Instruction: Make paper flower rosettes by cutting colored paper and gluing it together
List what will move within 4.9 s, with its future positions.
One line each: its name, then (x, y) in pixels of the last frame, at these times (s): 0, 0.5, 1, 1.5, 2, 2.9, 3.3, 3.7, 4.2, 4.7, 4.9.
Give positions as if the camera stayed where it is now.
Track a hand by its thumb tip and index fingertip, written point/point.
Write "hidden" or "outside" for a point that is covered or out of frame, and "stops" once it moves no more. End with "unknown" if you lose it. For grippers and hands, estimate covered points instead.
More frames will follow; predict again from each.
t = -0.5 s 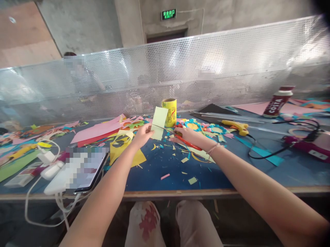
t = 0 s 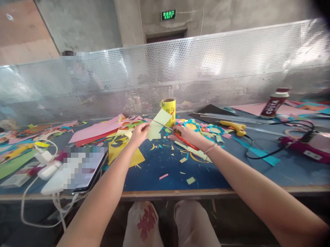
light green paper piece: (158, 124) (157, 125) (157, 124) (157, 124) (157, 124) (159, 126) (158, 129) (157, 131) (157, 132) (163, 132) (163, 127)
red-handled scissors: (177, 135) (176, 134) (176, 134) (176, 134) (175, 134) (175, 135) (175, 134) (176, 135) (175, 127) (177, 125) (180, 123)
left hand: (150, 126)/(152, 125) (149, 125)/(151, 126) (150, 125)/(151, 126) (150, 125)/(151, 127) (149, 125)/(151, 126) (152, 126)/(154, 126) (153, 126)/(154, 127) (153, 127)/(155, 126) (153, 130)/(155, 125) (160, 133)/(158, 131) (160, 135)/(158, 133)
right hand: (168, 137)/(171, 133) (167, 136)/(171, 133) (167, 136)/(171, 133) (166, 135)/(172, 134) (166, 136)/(173, 137) (165, 134)/(174, 138) (165, 136)/(173, 138) (165, 134)/(175, 138) (165, 132)/(171, 132) (168, 129)/(173, 129) (170, 126)/(176, 129)

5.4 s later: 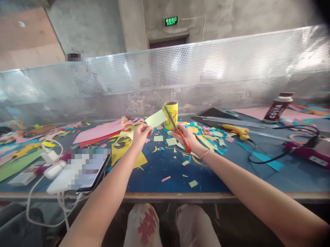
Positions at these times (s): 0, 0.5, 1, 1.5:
red-handled scissors: (177, 130) (174, 137) stops
right hand: (169, 134)/(175, 134) (165, 139)/(171, 138) (164, 137)/(170, 138) (164, 136)/(172, 138)

